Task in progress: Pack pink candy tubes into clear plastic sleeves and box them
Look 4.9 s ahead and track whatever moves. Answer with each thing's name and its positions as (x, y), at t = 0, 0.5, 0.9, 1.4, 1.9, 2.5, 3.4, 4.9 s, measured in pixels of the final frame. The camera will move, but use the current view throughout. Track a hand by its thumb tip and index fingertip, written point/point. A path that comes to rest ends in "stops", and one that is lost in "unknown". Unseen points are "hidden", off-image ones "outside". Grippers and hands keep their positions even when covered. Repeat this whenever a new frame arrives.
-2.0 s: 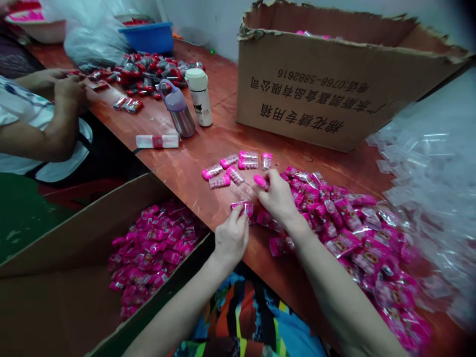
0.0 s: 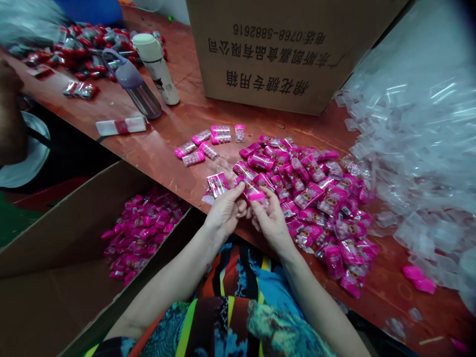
pink-capped candy tube: (257, 200) (261, 205) (246, 205) (248, 200) (279, 177) hidden hidden hidden
pink printed plastic sleeve: (246, 185) (252, 194) (241, 192) (245, 194) (282, 177) hidden hidden hidden
pink printed plastic sleeve: (218, 183) (218, 183) (218, 183) (218, 183) (218, 183) (214, 182) (230, 173) (228, 158)
left hand: (249, 181)/(245, 198) (260, 198)/(255, 212) (249, 198)/(245, 210) (249, 197)/(248, 214) (243, 199)/(246, 214) (213, 191)/(217, 207) (230, 179)/(230, 184) (231, 160)/(224, 177)
right hand: (253, 199)/(258, 189) (253, 211)/(260, 187) (244, 212)/(251, 189) (250, 208)/(252, 189) (263, 191)/(287, 167) (224, 193)/(221, 187) (241, 180)/(239, 167) (235, 127)/(240, 123)

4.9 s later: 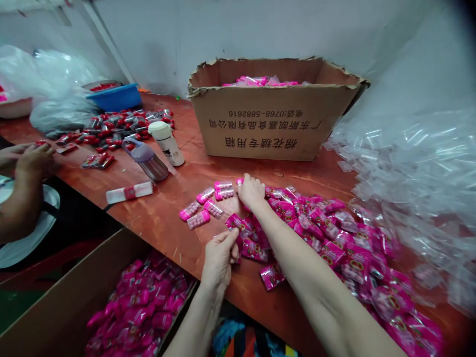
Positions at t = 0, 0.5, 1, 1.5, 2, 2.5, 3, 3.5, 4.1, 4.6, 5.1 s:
pink-capped candy tube: (241, 184) (277, 223) (290, 254) (295, 264) (291, 250) hidden hidden hidden hidden hidden hidden
pink-capped candy tube: (225, 193) (225, 193) (225, 193) (225, 193) (225, 193) (225, 193) (242, 201) (285, 243) (286, 242) (277, 243) (270, 243)
pink printed plastic sleeve: (238, 224) (246, 227) (274, 242) (288, 256) (289, 246) hidden hidden hidden hidden hidden hidden
pink printed plastic sleeve: hidden hidden hidden hidden (232, 252) (225, 245) (227, 242) (253, 261) (240, 251) (239, 256) (242, 256)
left hand: (241, 227)/(236, 244) (251, 223)/(240, 233) (283, 242)/(277, 258) (292, 255)/(288, 276) (298, 270)/(301, 282) (237, 258)/(241, 246) (234, 250)/(239, 238) (262, 262)/(252, 242) (247, 247)/(244, 258) (241, 246)/(234, 254) (241, 248)/(236, 255)
right hand: (240, 184)/(244, 179) (273, 230)/(273, 209) (289, 269)/(293, 238) (299, 276)/(296, 244) (295, 264)/(291, 241) (239, 209)/(235, 203) (238, 209)/(239, 205) (272, 251)/(277, 238) (272, 248)/(278, 237) (270, 248)/(270, 238) (265, 250)/(265, 239)

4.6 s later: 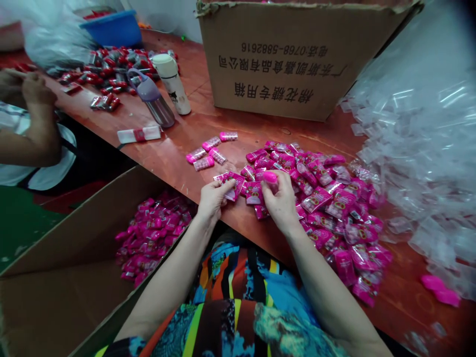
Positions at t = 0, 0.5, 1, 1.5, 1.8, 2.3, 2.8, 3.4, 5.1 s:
pink-capped candy tube: (270, 180) (264, 184) (264, 182) (267, 185) (268, 186) (271, 189) (263, 202) stops
pink printed plastic sleeve: (235, 185) (237, 184) (240, 179) (248, 187) (247, 184) (249, 185) (250, 184) (251, 185) (250, 190)
left hand: (238, 180)/(231, 188) (238, 180)/(232, 188) (238, 176)/(235, 180) (255, 190)/(247, 201) (254, 188)/(248, 198) (250, 183)/(244, 192) (248, 178)/(243, 191) (261, 187)/(254, 205) (261, 199)/(256, 214)
right hand: (263, 182)/(264, 175) (259, 187)/(260, 179) (249, 185)/(255, 182) (254, 188)/(261, 181) (255, 190)/(262, 183) (268, 188)/(269, 186) (262, 200)/(261, 197) (260, 203)/(261, 192) (260, 206)/(262, 194)

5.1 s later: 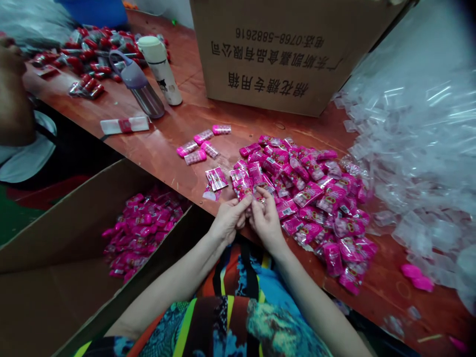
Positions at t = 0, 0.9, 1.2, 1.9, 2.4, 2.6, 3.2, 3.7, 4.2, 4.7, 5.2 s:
pink-capped candy tube: (210, 150) (210, 150) (210, 150) (210, 150) (210, 150) (208, 151) (234, 170) (248, 179) (246, 193) (249, 196) (241, 187)
pink printed plastic sleeve: hidden (239, 179) (238, 178) (234, 183) (216, 169) (200, 167) (209, 166) (227, 171) (233, 177) (241, 182) (238, 183)
left hand: (253, 195)/(248, 209) (238, 197)/(241, 198) (237, 190)/(238, 194) (236, 186)/(231, 200) (220, 170)/(217, 185) (204, 167)/(199, 183) (208, 164)/(204, 172) (225, 168)/(222, 177) (244, 175)/(237, 193) (251, 183)/(251, 203) (250, 185)/(247, 206)
right hand: (253, 201)/(255, 189) (258, 189)/(259, 176) (248, 189)/(243, 181) (240, 195)/(244, 183) (227, 168)/(224, 163) (214, 151)/(212, 152) (234, 170)/(234, 172) (250, 184)/(248, 182) (250, 193)/(247, 192) (250, 191)/(252, 181) (245, 196)/(243, 182)

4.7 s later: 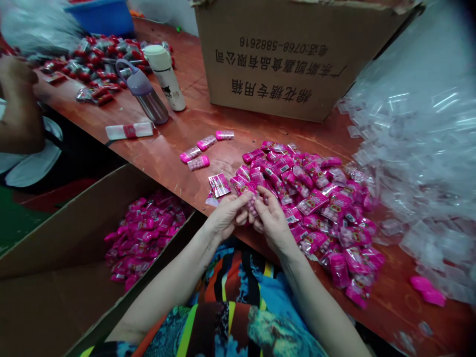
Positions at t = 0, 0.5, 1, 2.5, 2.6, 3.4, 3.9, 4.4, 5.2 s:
pink-capped candy tube: (252, 203) (244, 194) hidden hidden hidden hidden hidden hidden hidden
pink-capped candy tube: (225, 134) (225, 134) (225, 134) (274, 207) (273, 202) (279, 198) (283, 203) (289, 199) (285, 204)
pink printed plastic sleeve: hidden hidden hidden (247, 196) (249, 196) (258, 192) (246, 190) (243, 192) (266, 200)
left hand: (255, 192)/(255, 211) (254, 193)/(250, 214) (250, 199)/(249, 210) (249, 204)/(242, 210) (251, 206)/(244, 212) (264, 201)/(255, 212) (251, 193)/(240, 205) (249, 202)/(244, 192) (276, 202)/(261, 212)
right hand: (254, 199)/(255, 188) (248, 204)/(246, 188) (254, 153)/(250, 144) (263, 209)/(269, 200) (260, 205)/(267, 197) (264, 202)/(273, 193) (273, 202)/(280, 194) (278, 199)/(287, 194) (275, 203)/(283, 196)

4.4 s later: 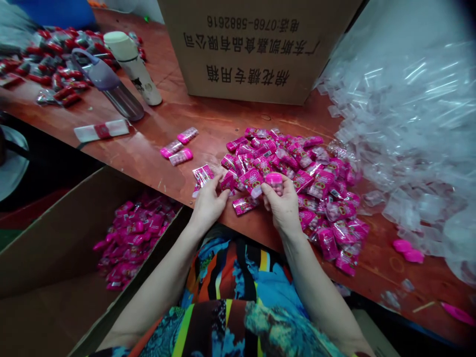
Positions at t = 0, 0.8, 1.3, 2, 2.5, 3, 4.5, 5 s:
pink-capped candy tube: (274, 182) (271, 188) (276, 193) (261, 194) (258, 200) (256, 201) (251, 195) hidden
pink printed plastic sleeve: (228, 181) (251, 186) (245, 186) (250, 188) (250, 190) (249, 193) (250, 193) hidden
left hand: (235, 190)/(230, 181) (260, 186)/(247, 199) (247, 176)/(242, 187) (262, 191)/(255, 203) (260, 193)/(248, 209) (260, 193)/(249, 209) (260, 204)/(251, 223) (211, 192)/(214, 200)
right hand: (263, 183)/(272, 178) (260, 188)/(269, 181) (275, 188)/(273, 185) (254, 201)/(259, 184) (254, 211)/(258, 185) unknown

